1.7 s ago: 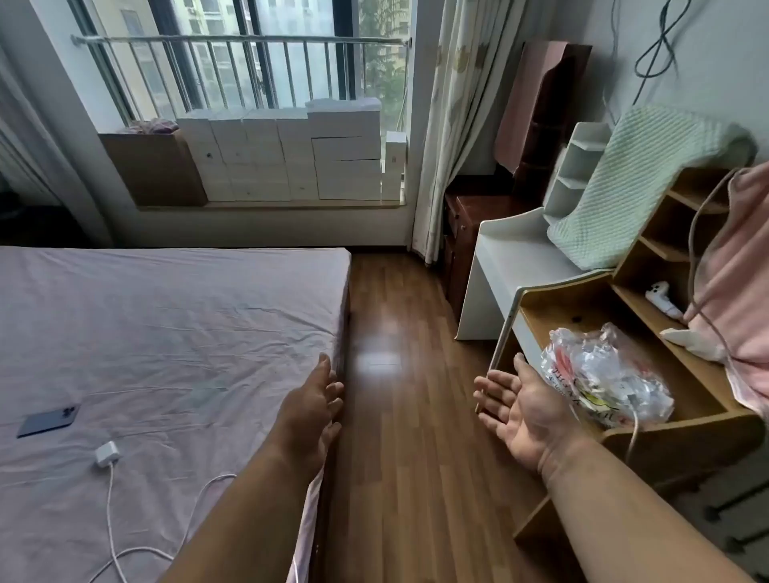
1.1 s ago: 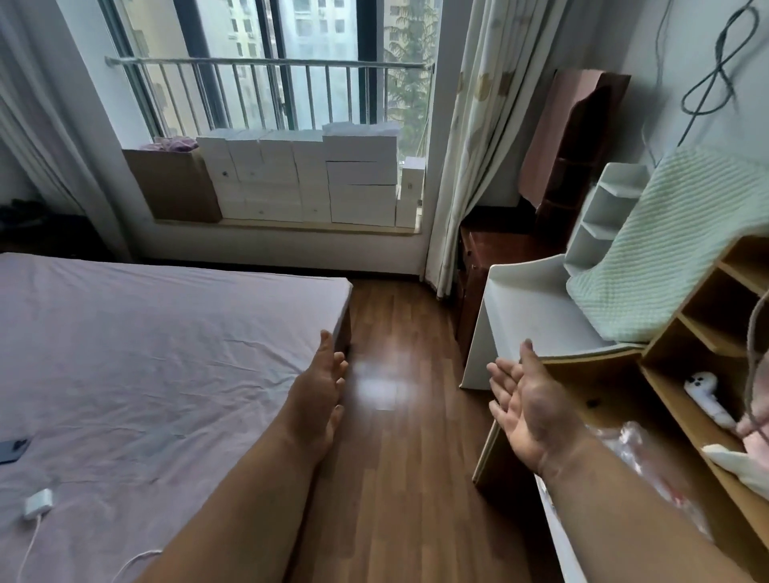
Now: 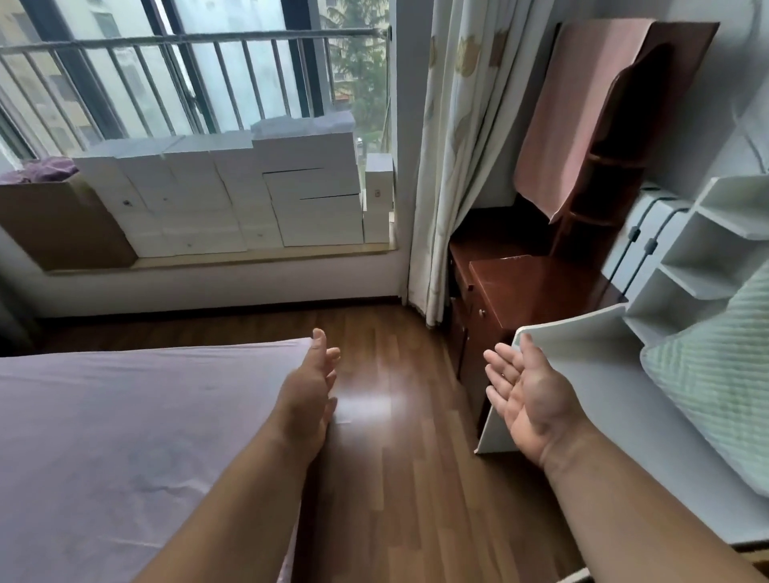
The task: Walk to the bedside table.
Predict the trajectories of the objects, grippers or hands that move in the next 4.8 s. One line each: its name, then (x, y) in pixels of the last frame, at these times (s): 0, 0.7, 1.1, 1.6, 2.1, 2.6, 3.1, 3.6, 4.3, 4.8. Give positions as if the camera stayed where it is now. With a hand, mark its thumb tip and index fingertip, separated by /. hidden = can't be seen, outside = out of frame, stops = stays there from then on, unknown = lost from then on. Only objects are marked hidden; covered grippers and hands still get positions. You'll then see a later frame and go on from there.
left hand: (320, 331)/(343, 347) (341, 224)/(350, 243) (316, 180)/(325, 202) (300, 152)/(308, 165) (264, 136)/(264, 161) (180, 169)/(182, 186) (71, 172)/(71, 188) (5, 180)/(9, 201) outside outside
right hand: (519, 335)/(492, 346) (436, 212)/(426, 230) (403, 176)/(397, 194) (366, 149)/(364, 165) (311, 134)/(309, 148) (229, 142)/(229, 154) (132, 146)/(133, 160) (57, 158)/(59, 174) outside outside

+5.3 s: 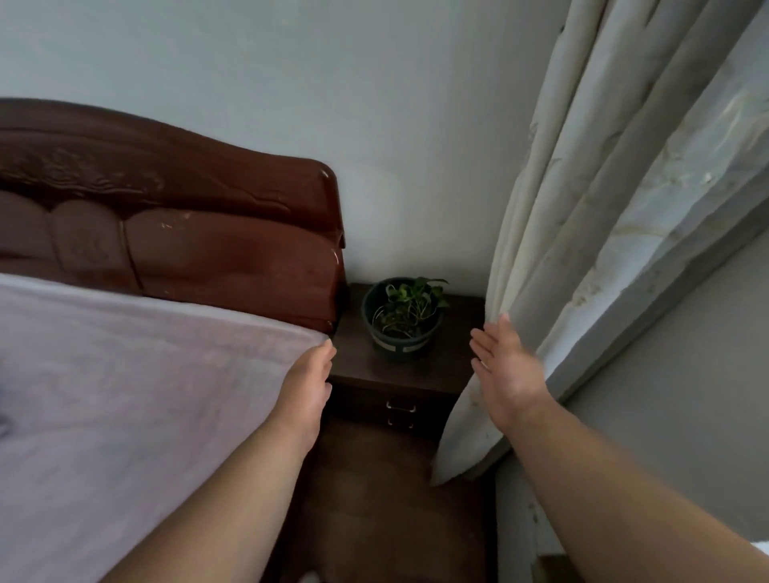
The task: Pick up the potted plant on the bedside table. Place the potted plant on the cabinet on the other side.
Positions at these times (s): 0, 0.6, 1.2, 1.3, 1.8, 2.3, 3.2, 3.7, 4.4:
leafy plant in a dark green pot: (402, 316) (402, 316) (402, 316) (403, 314) (399, 304) (397, 198) (216, 189) outside hidden
left hand: (331, 339)/(329, 339) (342, 273)/(343, 277) (359, 321)/(367, 320) (361, 326)/(369, 323) (363, 305)/(374, 310) (351, 193)/(368, 206) (136, 207)/(167, 212) outside unknown
right hand: (498, 316)/(487, 327) (483, 283)/(476, 296) (456, 328)/(447, 330) (451, 329)/(437, 327) (434, 320)/(423, 319) (436, 215)/(418, 220) (265, 168)/(237, 187) outside unknown

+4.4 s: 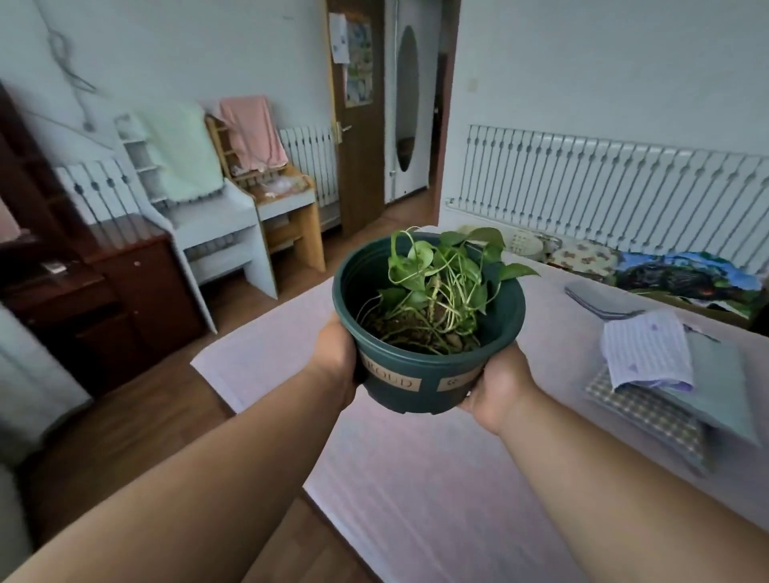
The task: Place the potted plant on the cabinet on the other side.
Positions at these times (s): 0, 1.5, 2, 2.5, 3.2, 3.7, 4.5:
leafy plant in a dark green pot: (429, 319) outside (4, 208) outside (73, 191) (115, 196) (121, 205)
left hand: (351, 302)/(388, 310) outside outside outside (40, 196)/(65, 200) (89, 206)/(101, 210) (95, 217)/(105, 221)
right hand: (495, 325)/(455, 324) (72, 249)/(49, 266) (71, 203)/(50, 215) (49, 198)/(33, 211) (113, 195)/(103, 203) (146, 203)/(141, 210) (153, 217)/(154, 219)

